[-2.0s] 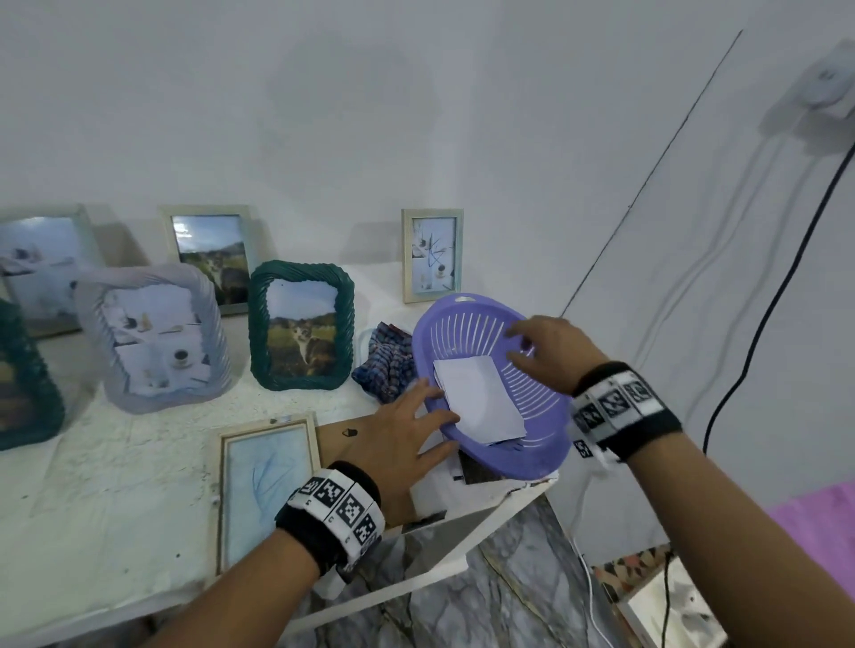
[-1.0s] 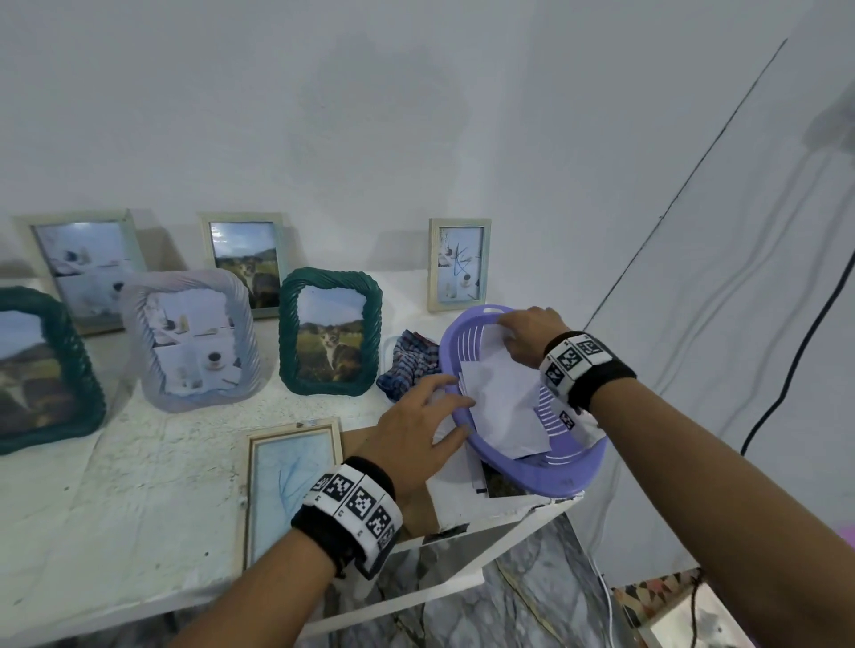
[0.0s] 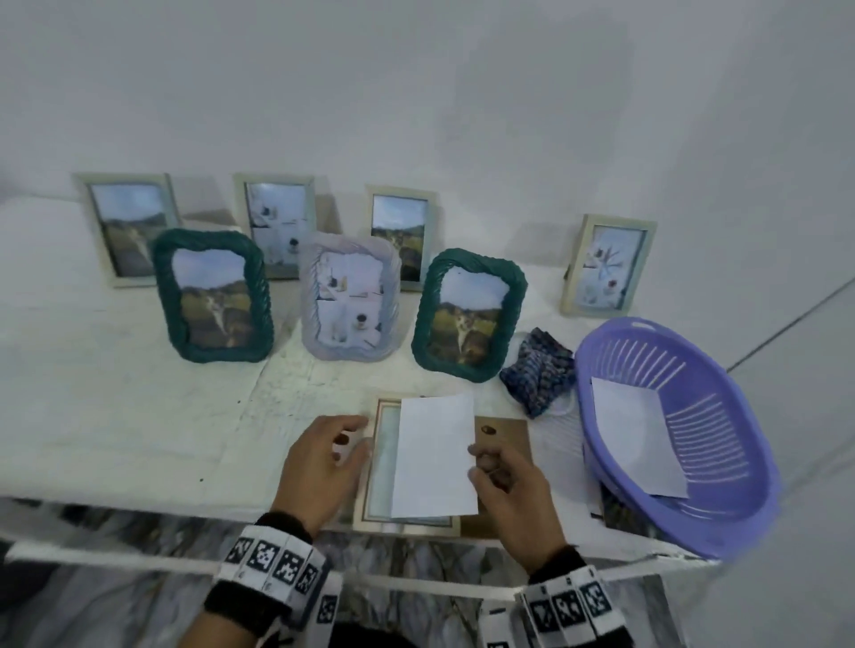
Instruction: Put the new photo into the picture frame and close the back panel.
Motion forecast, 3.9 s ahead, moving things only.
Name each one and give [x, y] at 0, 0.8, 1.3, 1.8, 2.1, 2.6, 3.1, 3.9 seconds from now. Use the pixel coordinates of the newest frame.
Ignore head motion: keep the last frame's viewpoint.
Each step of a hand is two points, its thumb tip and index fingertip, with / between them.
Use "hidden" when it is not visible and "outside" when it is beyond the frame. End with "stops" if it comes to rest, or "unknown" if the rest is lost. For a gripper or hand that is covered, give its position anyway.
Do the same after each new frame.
light wooden picture frame: [382, 465] [409, 464] stops
brown back panel: [502, 448] [484, 453] [494, 456] [400, 455] [400, 459] stops
photo print of furniture collage: [436, 456] [409, 463] [409, 463] hidden hidden hidden hidden hidden
left hand: [368, 442]/[369, 423] [363, 464]/[368, 435] [362, 463]/[367, 438] [365, 463]/[369, 438] [364, 463]/[369, 439] [362, 465]/[367, 439] [369, 463]/[377, 447] [369, 461]/[374, 440]
right hand: [474, 470]/[468, 455] [464, 479]/[465, 461] [497, 476]/[521, 459] [400, 465]/[427, 450] [456, 466]/[447, 444] [446, 469]/[453, 461] [441, 457]/[460, 462] [439, 427]/[432, 394]

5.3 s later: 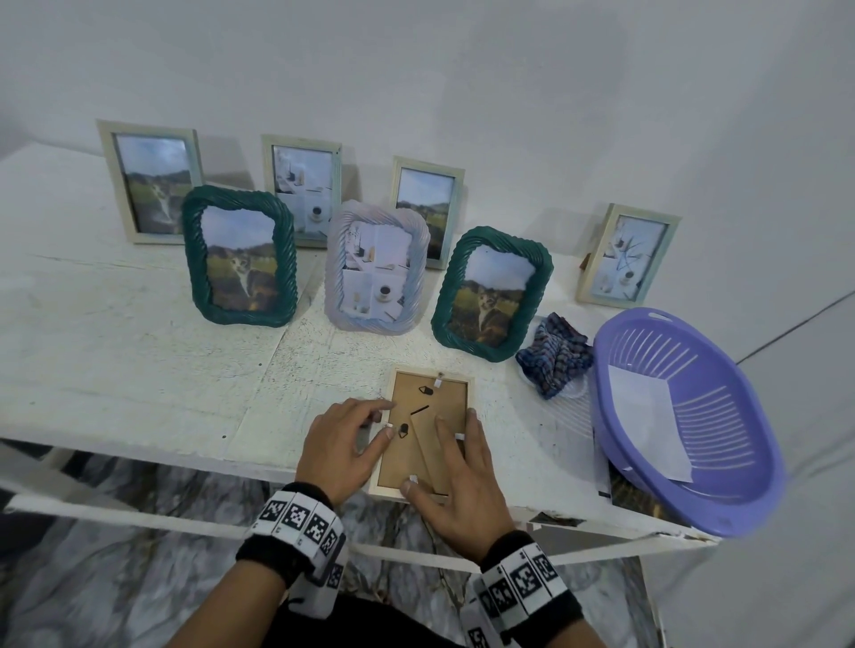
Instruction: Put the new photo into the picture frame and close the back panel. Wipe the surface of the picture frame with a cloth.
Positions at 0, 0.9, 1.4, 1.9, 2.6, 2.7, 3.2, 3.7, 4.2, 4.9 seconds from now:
light wooden picture frame: [422, 436] [498, 429] [433, 417] [425, 412] [438, 418] [439, 419] [434, 404] [434, 417] [434, 417] [432, 409]
photo print of furniture collage: hidden [498, 429] [433, 417] [425, 412] [419, 449] [419, 451] [437, 371] [427, 422] [426, 425] [423, 400]
blue checked cloth: [554, 354] [554, 354] [561, 340] [552, 343] [434, 390] [435, 390] [418, 415] [458, 384] [446, 399] [449, 425]
left hand: [393, 428]/[396, 407] [438, 399]/[445, 387] [397, 381]/[397, 350] [388, 380]/[389, 349] [402, 389]/[408, 354] [400, 387]/[407, 352] [390, 377]/[395, 344] [394, 377]/[396, 342] [394, 376]/[395, 342] [391, 371]/[388, 338]
right hand: [405, 482]/[440, 410] [527, 416]/[520, 394] [520, 372]/[527, 343] [547, 380]/[548, 351] [434, 420]/[445, 387] [448, 430]/[439, 395] [440, 456]/[427, 422] [472, 421]/[467, 394] [459, 436]/[455, 413] [470, 452]/[458, 444]

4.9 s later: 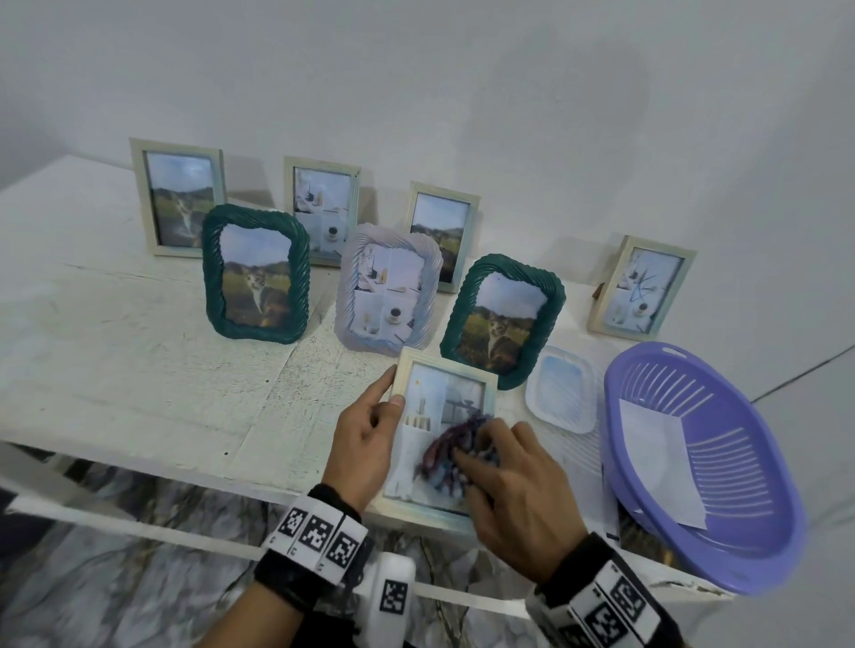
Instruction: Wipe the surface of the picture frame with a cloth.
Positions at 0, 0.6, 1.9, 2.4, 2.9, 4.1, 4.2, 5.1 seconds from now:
light wooden picture frame: [437, 437] [445, 451] [437, 434] [436, 438] [433, 433] [400, 418] [401, 419] [428, 413]
photo print of furniture collage: [427, 428] [437, 471] [426, 431] [442, 391] [437, 403] [400, 418] [401, 418] [428, 413]
blue checked cloth: [453, 454] [444, 408] [467, 437] [422, 429] [412, 462] [548, 372] [562, 366] [562, 382]
left hand: [396, 396]/[395, 362] [401, 400]/[404, 369] [393, 390]/[394, 362] [395, 396]/[401, 365] [388, 396]/[394, 366] [358, 385]/[356, 356] [358, 385]/[356, 356] [382, 378]/[381, 358]
right hand: [474, 485]/[461, 476] [466, 438]/[445, 413] [486, 458]/[466, 447] [444, 471]/[423, 442] [442, 476]/[411, 465] [549, 393]/[550, 390] [549, 389]/[548, 394] [497, 399]/[479, 395]

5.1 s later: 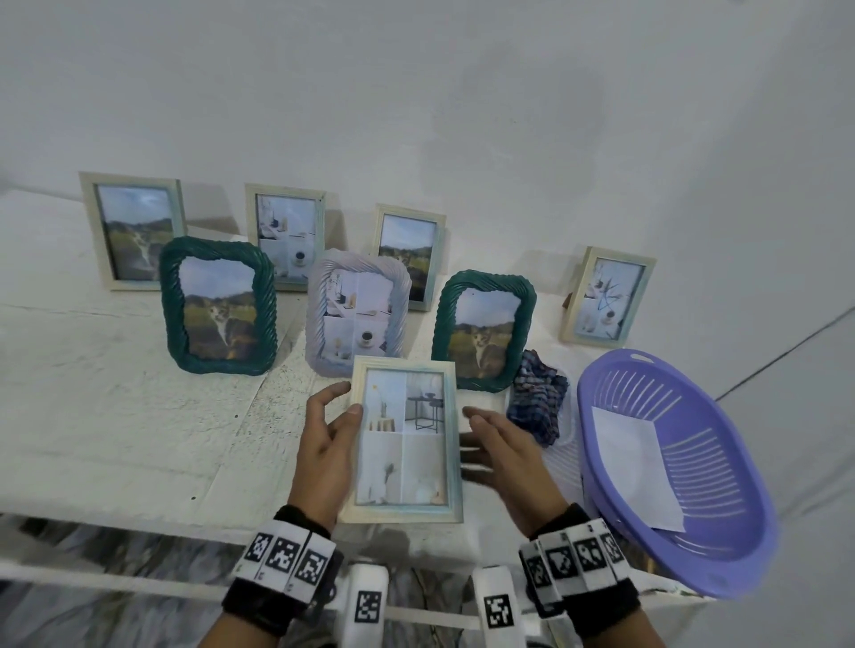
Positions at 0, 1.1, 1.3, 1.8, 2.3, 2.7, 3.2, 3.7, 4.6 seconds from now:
light wooden picture frame: [403, 440] [434, 426] [468, 431] [599, 374] [611, 241] [547, 236] [512, 247] [512, 262] [519, 267]
photo print of furniture collage: [403, 440] [453, 433] [464, 431] [598, 374] [610, 241] [547, 237] [512, 247] [511, 262] [520, 267]
green woven picture frame: [484, 330] [484, 330] [484, 330] [484, 330] [475, 336] [472, 337] stops
left hand: [355, 407]/[353, 386] [442, 409]/[433, 389] [468, 424]/[427, 370] [451, 345]/[436, 321] [440, 345]/[437, 309] [443, 339]/[435, 305] [434, 351]/[432, 305] [436, 350]/[433, 304] [429, 360]/[437, 315]
right hand: [473, 420]/[455, 417] [470, 437]/[461, 433] [517, 404]/[469, 414] [672, 347]/[590, 338] [659, 204]/[606, 227] [578, 203]/[545, 231] [535, 224]/[520, 242] [538, 253]/[522, 267] [567, 255]/[566, 262]

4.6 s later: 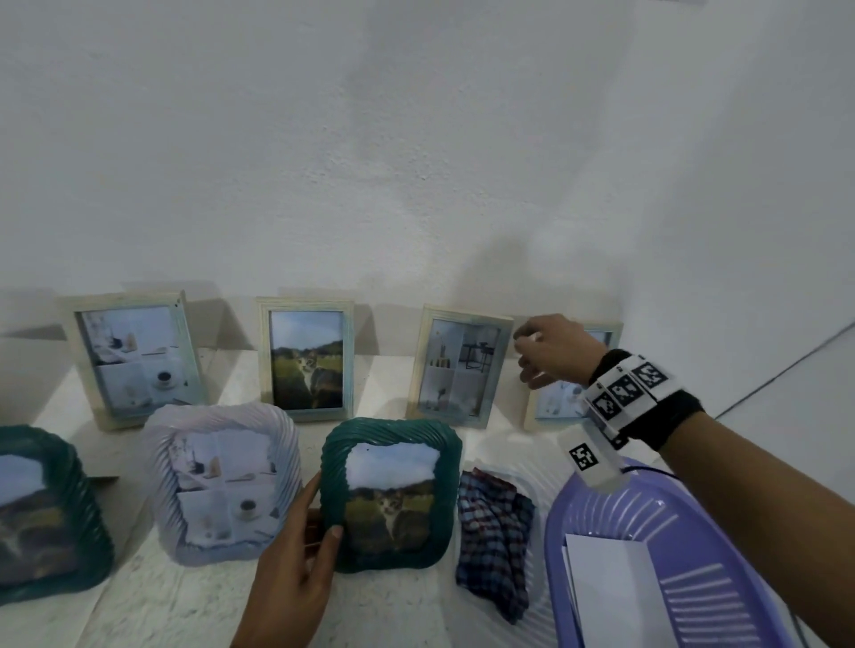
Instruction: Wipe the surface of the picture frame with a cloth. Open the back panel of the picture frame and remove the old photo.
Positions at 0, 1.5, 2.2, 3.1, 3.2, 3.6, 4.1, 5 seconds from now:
light wooden picture frame: [568, 387] [629, 479] outside outside outside outside stops
photo print of coffee cup collage: [564, 398] [606, 447] outside hidden hidden hidden hidden hidden
left hand: [343, 527]/[338, 480] [363, 633]/[375, 547] outside outside outside outside outside outside
right hand: [515, 339]/[516, 346] [759, 415]/[739, 364] outside/[356, 640] outside outside outside outside outside/[275, 603]

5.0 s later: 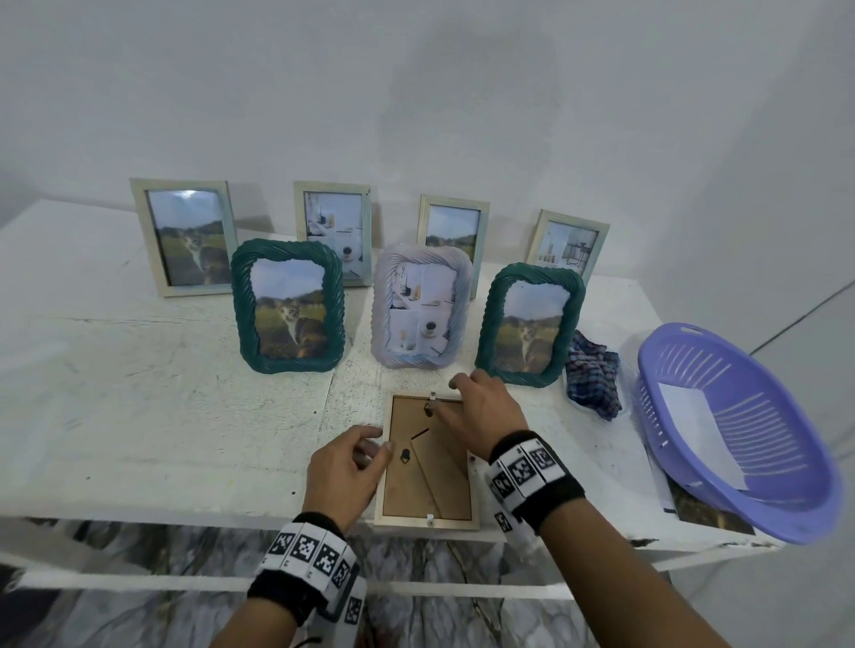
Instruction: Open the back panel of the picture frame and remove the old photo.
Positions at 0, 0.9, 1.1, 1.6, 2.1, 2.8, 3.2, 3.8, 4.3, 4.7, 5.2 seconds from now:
brown back panel: [429, 460] [427, 465] [424, 464] [424, 466] [424, 468] [512, 475] [531, 478] stops
photo print of coffee cup collage: hidden hidden hidden hidden hidden [427, 460] [417, 458] [419, 455] [446, 446] [450, 467] [561, 474]
left hand: [390, 444]/[385, 435] [388, 445]/[383, 433] [388, 445]/[383, 435] [387, 445]/[382, 435] [386, 444]/[382, 433] [384, 447]/[381, 435] [383, 445]/[380, 435] [383, 446]/[381, 434] [424, 439]/[412, 396] [447, 420]/[471, 422] [525, 444]/[543, 428]
right hand: [435, 401]/[453, 385] [443, 426]/[441, 404] [430, 511]/[450, 516] [435, 532]/[429, 523] [423, 492]/[434, 479] [514, 496]/[518, 478] [397, 514]/[415, 426] [396, 496]/[426, 404] [416, 498]/[455, 401] [471, 448]/[492, 385] [613, 526]/[609, 492]

